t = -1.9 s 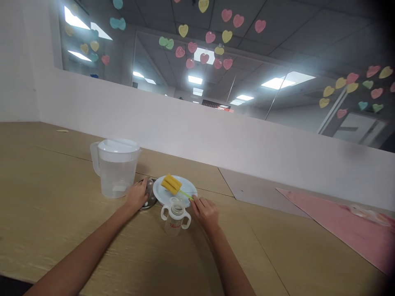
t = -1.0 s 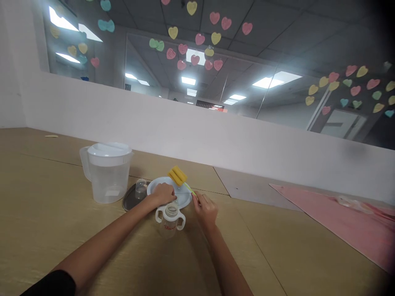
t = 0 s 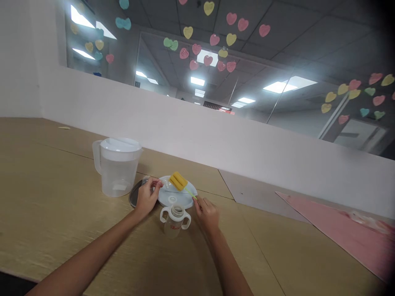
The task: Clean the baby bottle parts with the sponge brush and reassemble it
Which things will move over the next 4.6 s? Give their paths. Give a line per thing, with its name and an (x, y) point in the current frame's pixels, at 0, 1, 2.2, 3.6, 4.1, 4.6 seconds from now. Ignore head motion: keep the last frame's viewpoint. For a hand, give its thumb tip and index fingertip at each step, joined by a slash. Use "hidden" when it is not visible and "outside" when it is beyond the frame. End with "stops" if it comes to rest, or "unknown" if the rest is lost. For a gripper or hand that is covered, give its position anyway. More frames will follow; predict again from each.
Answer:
yellow sponge brush with green handle: (183, 185) (177, 190) (177, 190) (182, 186) (179, 192) (182, 186)
white screw collar ring: (173, 199) (173, 199) (173, 199) (164, 189) (168, 181) (148, 180)
clear silicone nipple: (165, 184) (150, 176) hidden hidden hidden hidden
left hand: (161, 182)/(161, 183) (146, 174)/(146, 175) (146, 188)/(152, 184) (170, 188)/(166, 185) (168, 187)/(166, 179) (151, 179)/(150, 174)

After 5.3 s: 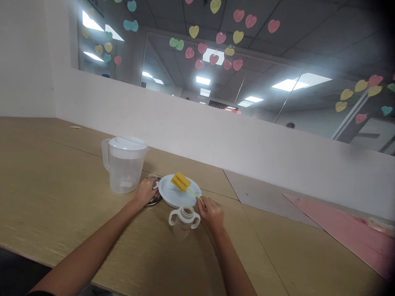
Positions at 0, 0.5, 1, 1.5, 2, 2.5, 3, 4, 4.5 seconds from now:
yellow sponge brush with green handle: (185, 186) (186, 186) (185, 187) (192, 183) (189, 182) (191, 185) (179, 191) (178, 194) (187, 188)
clear baby bottle with white handles: (185, 220) (185, 220) (185, 220) (185, 220) (185, 219) (167, 187) (157, 181) (166, 183) (155, 174)
white screw collar ring: (156, 185) (155, 186) (154, 187) (151, 189) (148, 191) stops
left hand: (157, 186)/(159, 181) (157, 188)/(159, 183) (153, 185)/(157, 185) (172, 187)/(175, 182) (192, 231)/(193, 201) (178, 190)/(172, 171) (166, 187)/(170, 174) (173, 193)/(182, 183) (162, 180)/(170, 172)
right hand: (198, 198)/(200, 200) (198, 198)/(200, 200) (198, 198)/(200, 200) (202, 197)/(203, 199) (203, 197)/(204, 198) (207, 203)/(203, 197) (199, 201)/(196, 198) (189, 202)/(188, 199) (207, 199)/(206, 199)

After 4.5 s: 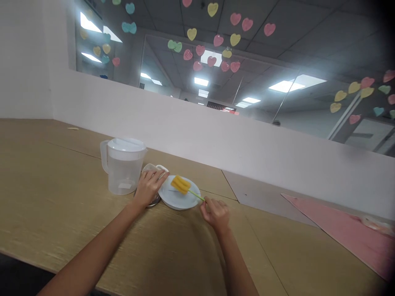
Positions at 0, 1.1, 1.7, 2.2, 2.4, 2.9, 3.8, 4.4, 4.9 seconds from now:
yellow sponge brush with green handle: (186, 189) (200, 195) (200, 199) stops
clear baby bottle with white handles: (154, 175) (182, 215) (181, 219) stops
clear silicone nipple: hidden hidden hidden hidden hidden hidden hidden (166, 187) (171, 195)
thin wire cleaning brush: (179, 192) (179, 192) (179, 192) (187, 195) (189, 196) (188, 197) (191, 197) (196, 196) (180, 199)
left hand: (161, 181)/(169, 173) (192, 223)/(190, 199) (178, 203)/(181, 195) (155, 186)/(154, 190) (157, 192)/(154, 192) (154, 185)/(151, 186) (164, 177)/(168, 176) (168, 187)/(172, 186) (170, 193)/(174, 191)
right hand: (206, 199)/(205, 199) (202, 207)/(203, 211) (203, 195)/(202, 189) (205, 195)/(203, 191) (208, 194)/(204, 191) (207, 194)/(205, 193) (208, 193)/(206, 192) (210, 191)/(214, 186) (185, 227)/(181, 227)

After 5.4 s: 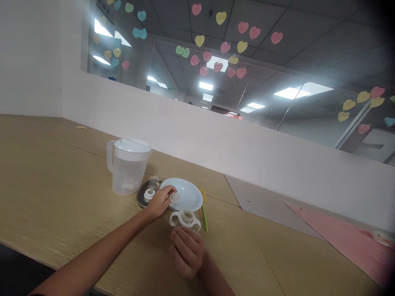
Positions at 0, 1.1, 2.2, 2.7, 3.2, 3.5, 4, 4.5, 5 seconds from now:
clear silicone nipple: (175, 198) (175, 198) (175, 198) (175, 198) (179, 203) (179, 206) (180, 205) (179, 204) (181, 207)
thin wire cleaning brush: (175, 215) (177, 212) (178, 211) (177, 212) (181, 211) (180, 211) (181, 211) stops
left hand: (172, 195)/(176, 193) (172, 195)/(177, 194) (172, 197)/(179, 195) (175, 198)/(179, 199) (179, 201)/(182, 203) (180, 203)/(184, 202) (179, 203)/(185, 201) (178, 200)/(183, 201) (181, 205)/(186, 202)
right hand: (175, 246)/(170, 250) (178, 240)/(174, 245) (175, 238)/(172, 242) (176, 235)/(172, 240) (179, 226)/(173, 225) (177, 222)/(172, 222) (181, 217)/(175, 210) (182, 216)/(180, 213) (183, 212)/(182, 211)

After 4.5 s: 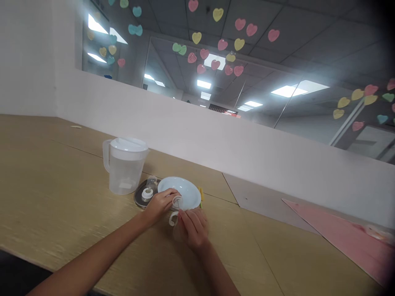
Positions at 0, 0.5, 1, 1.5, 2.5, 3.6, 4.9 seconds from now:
clear silicone nipple: (177, 202) (179, 206) (176, 198) (176, 198) (174, 196) (176, 189) (155, 185)
thin wire cleaning brush: (180, 208) (180, 207) (181, 207) (184, 208) (196, 200) (193, 198) (185, 196)
left hand: (177, 199)/(181, 199) (179, 203)/(185, 200) (174, 194)/(181, 195) (176, 195)/(181, 196) (170, 193)/(177, 190) (181, 191)/(183, 191) (153, 184)/(155, 181)
right hand: (180, 215)/(178, 211) (181, 210)/(180, 209) (183, 218)/(181, 218) (189, 220)/(187, 219) (212, 204)/(209, 203) (200, 200)/(197, 203) (201, 199)/(200, 199)

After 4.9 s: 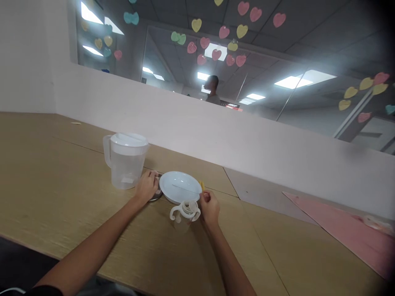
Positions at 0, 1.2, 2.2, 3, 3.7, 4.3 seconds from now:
white screw collar ring: hidden (180, 207) (186, 204) (200, 200) (189, 202) (185, 203)
clear silicone nipple: (157, 179) hidden (181, 198) (199, 192) (193, 200) (189, 199)
left hand: (155, 179)/(157, 176) (179, 197)/(176, 202) (179, 186)/(174, 197) (188, 213)/(192, 196) (184, 215)/(189, 193) (184, 213)/(187, 197)
right hand: (203, 193)/(202, 193) (173, 211)/(179, 196) (181, 204)/(187, 198) (196, 199)/(202, 193) (190, 204)/(194, 196) (183, 212)/(181, 213)

